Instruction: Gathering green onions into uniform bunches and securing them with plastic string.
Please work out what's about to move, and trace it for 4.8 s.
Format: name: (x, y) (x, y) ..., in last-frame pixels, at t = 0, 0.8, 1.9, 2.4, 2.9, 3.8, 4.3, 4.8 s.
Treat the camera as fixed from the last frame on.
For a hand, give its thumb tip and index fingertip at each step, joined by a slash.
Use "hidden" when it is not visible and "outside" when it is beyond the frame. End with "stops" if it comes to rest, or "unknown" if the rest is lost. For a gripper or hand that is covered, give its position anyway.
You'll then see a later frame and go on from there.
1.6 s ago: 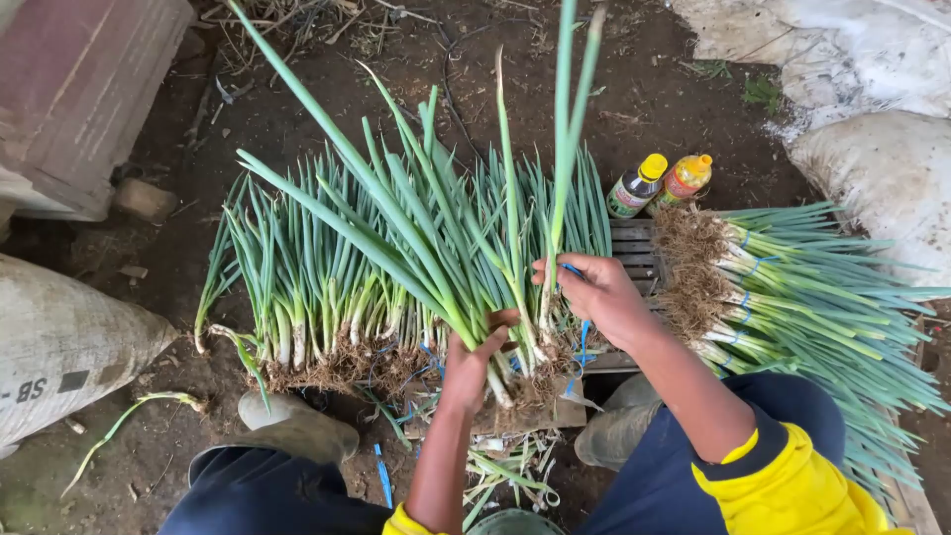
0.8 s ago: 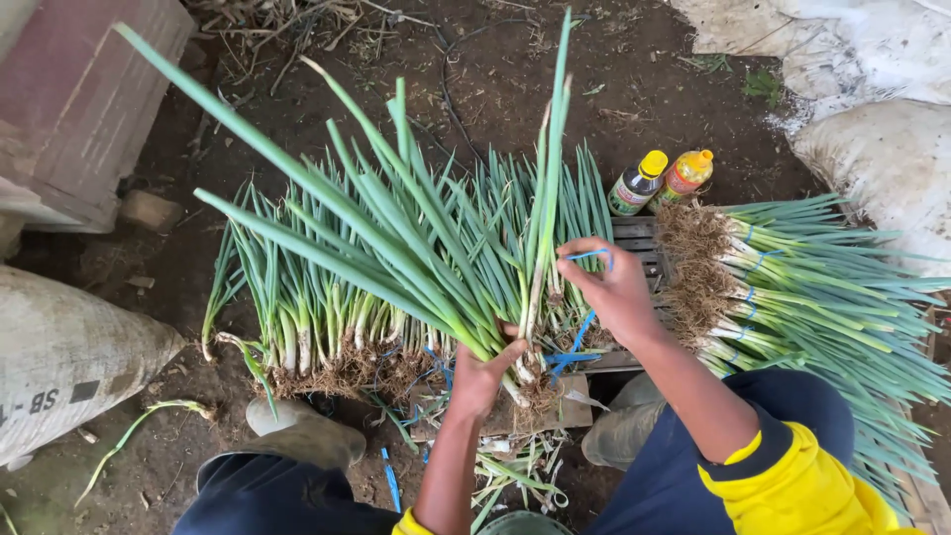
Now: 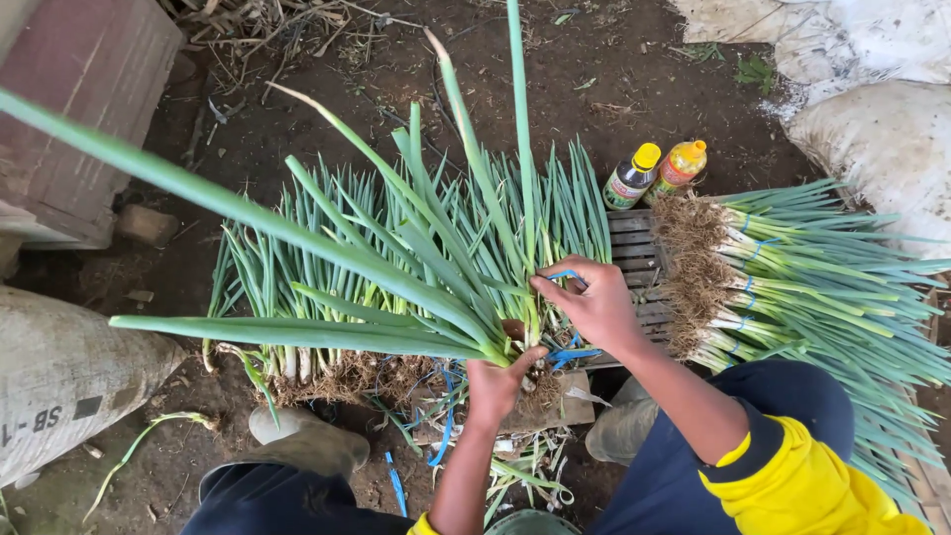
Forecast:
bunch of green onions: (438, 297) (431, 301) (401, 304) (396, 305) (411, 307) (391, 300) (462, 298) (469, 296)
blue plastic string: (563, 276) (562, 276) (546, 313) (588, 289) (555, 309) (577, 304) (533, 306) (507, 338)
left hand: (539, 359)/(517, 382) (549, 338)/(525, 342) (507, 334)/(483, 315) (491, 340)/(460, 326) (521, 340)/(502, 323) (493, 353)/(465, 329) (526, 339)/(497, 334) (479, 331)/(484, 345)
right hand: (536, 280)/(535, 275) (540, 293)/(534, 285) (523, 335)/(523, 335) (569, 306)/(568, 306) (521, 325)/(524, 317) (570, 331)/(567, 306) (517, 315)/(520, 320) (491, 347)/(494, 345)

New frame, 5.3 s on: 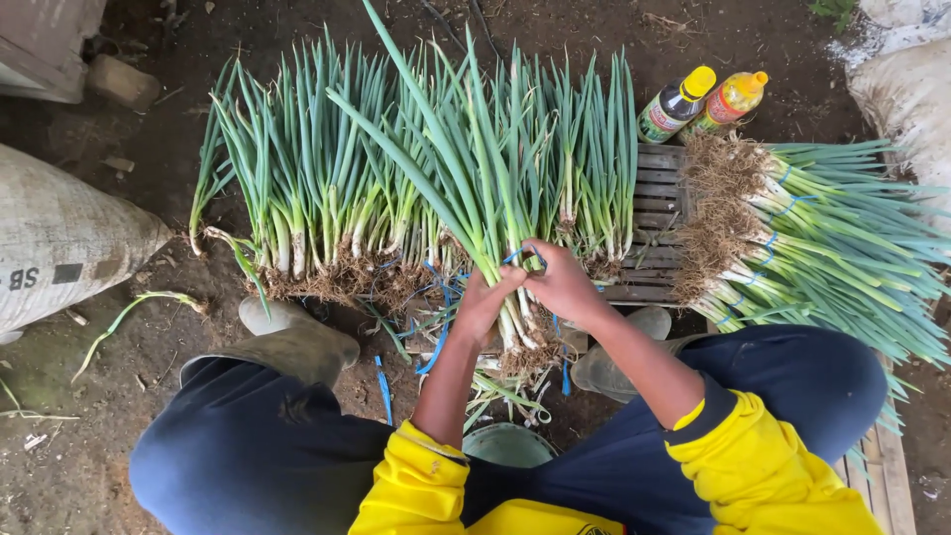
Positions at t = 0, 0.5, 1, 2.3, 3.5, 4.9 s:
bunch of green onions: (487, 208) (522, 204) (501, 212) (553, 216) (487, 202) (479, 130)
blue plastic string: (520, 257) (561, 250) (626, 186) (510, 290) (552, 296) hidden
left hand: (511, 280)/(505, 272) (551, 307)/(517, 264) (536, 295)/(523, 277) (556, 334)/(562, 324) (502, 306)/(499, 311) (493, 266)/(448, 244)
right hand: (504, 275)/(518, 250) (525, 234)/(546, 224) (598, 184)/(612, 183) (536, 257)/(549, 254) (553, 258)/(537, 260) (509, 303)/(508, 275)

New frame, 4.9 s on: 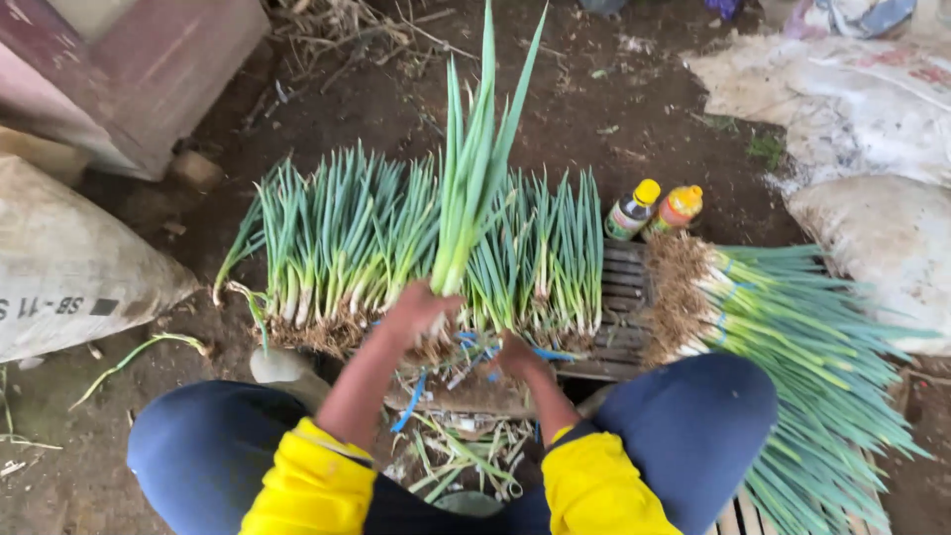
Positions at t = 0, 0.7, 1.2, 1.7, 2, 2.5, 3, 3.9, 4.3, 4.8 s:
bunch of green onions: (465, 201) (526, 219) (572, 266) (572, 274) (585, 258) (577, 262) (561, 241) (577, 248) (583, 257) (583, 248)
blue plastic string: hidden hidden (510, 379) (511, 373) (517, 300) (514, 305) (528, 332) (527, 339) (514, 306) (517, 319)
left hand: (469, 301)/(437, 288) (479, 302)/(463, 292) (513, 344)/(497, 324) (520, 378)/(494, 329) (533, 364)/(504, 320) (537, 354)/(505, 323) (507, 321)/(488, 306) (519, 336)/(516, 336) (520, 328)/(514, 297) (527, 319)/(531, 266)
right hand: (491, 361)/(493, 339) (528, 363)/(523, 358) (506, 298)/(509, 307) (521, 309)/(531, 312) (521, 292)/(533, 289) (529, 303)/(540, 310) (555, 282)/(530, 288) (523, 299)/(521, 301) stops

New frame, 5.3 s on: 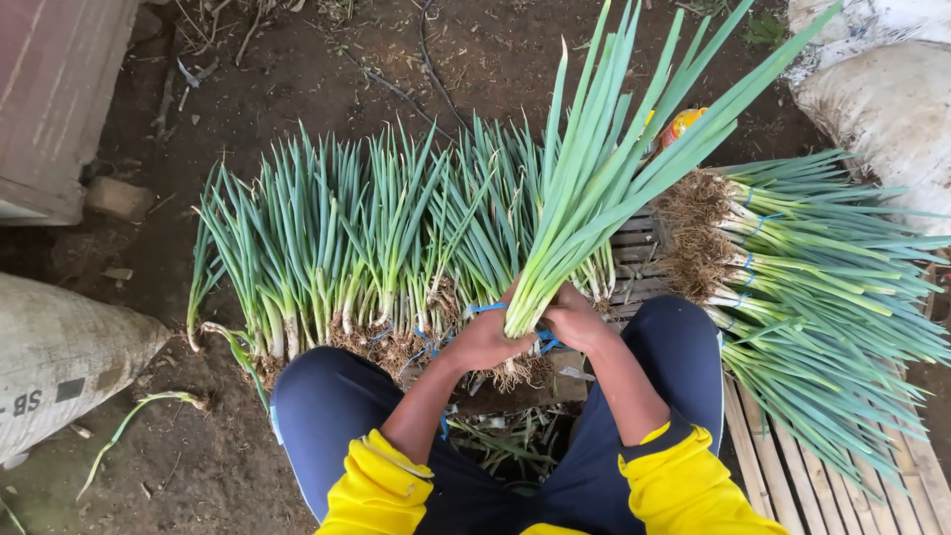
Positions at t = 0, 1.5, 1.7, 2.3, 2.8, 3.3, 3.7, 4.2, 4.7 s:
bunch of green onions: (576, 223) (460, 190) (480, 189) (492, 219) (467, 281) (470, 287) (473, 283) stops
blue plastic string: (498, 308) (502, 267) (513, 271) (521, 300) (480, 352) stops
left hand: (534, 337)/(521, 287) (490, 283)/(489, 291) (503, 284)/(493, 293) (500, 305)/(487, 316) (484, 357)/(477, 371) (493, 370)/(485, 365) (478, 358)/(479, 372) (481, 360)/(481, 358) (478, 354)/(478, 353)
right hand: (523, 296)/(523, 286) (518, 294)/(517, 307) (514, 286)/(509, 270) (503, 293)/(502, 288) (477, 355)/(472, 350) (486, 362)/(484, 357) stops

